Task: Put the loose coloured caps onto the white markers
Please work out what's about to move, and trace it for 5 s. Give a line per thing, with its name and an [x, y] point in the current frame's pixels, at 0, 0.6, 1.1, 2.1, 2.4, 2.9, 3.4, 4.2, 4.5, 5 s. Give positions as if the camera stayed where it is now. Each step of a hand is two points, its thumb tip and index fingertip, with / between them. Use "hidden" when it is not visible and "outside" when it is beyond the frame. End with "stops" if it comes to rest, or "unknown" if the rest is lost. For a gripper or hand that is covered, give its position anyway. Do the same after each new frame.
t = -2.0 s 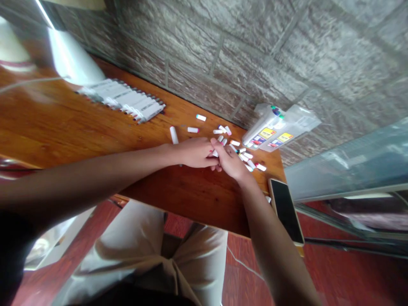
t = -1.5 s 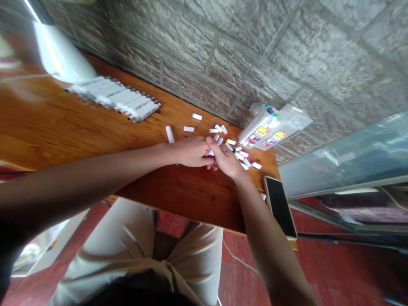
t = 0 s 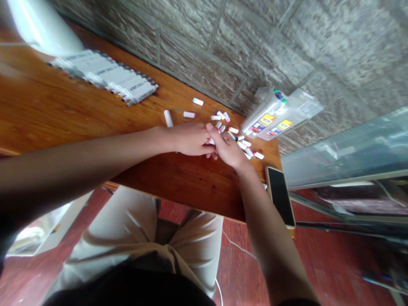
white marker cap with pink end: [211, 141] [211, 141] [210, 144] [208, 142] [215, 136] [216, 139] [218, 135] [215, 136] stops
right hand: [207, 124]/[207, 154] [207, 125]/[208, 155] [204, 131]/[207, 157] [206, 125]/[206, 156] [216, 119]/[200, 147] [216, 117]/[211, 148] [214, 120]/[211, 149] [212, 119]/[210, 148] [212, 119]/[211, 148] [212, 120]/[209, 145]

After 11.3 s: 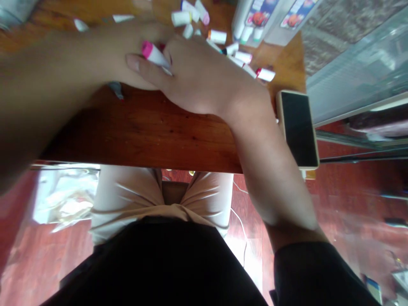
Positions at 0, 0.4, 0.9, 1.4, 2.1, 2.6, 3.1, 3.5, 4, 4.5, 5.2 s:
white marker cap with pink end: [156, 57] [161, 51] [161, 41] [164, 37] [163, 31] [166, 37] stops
right hand: [124, 55]/[159, 77] [116, 45]/[167, 90] [121, 46]/[178, 94] [122, 11]/[172, 93] [121, 11]/[166, 91] [126, 16]/[165, 90] [127, 19]/[169, 92] [119, 10]/[168, 93] [118, 10]/[173, 93] [124, 20]/[171, 92] [116, 13]/[164, 91]

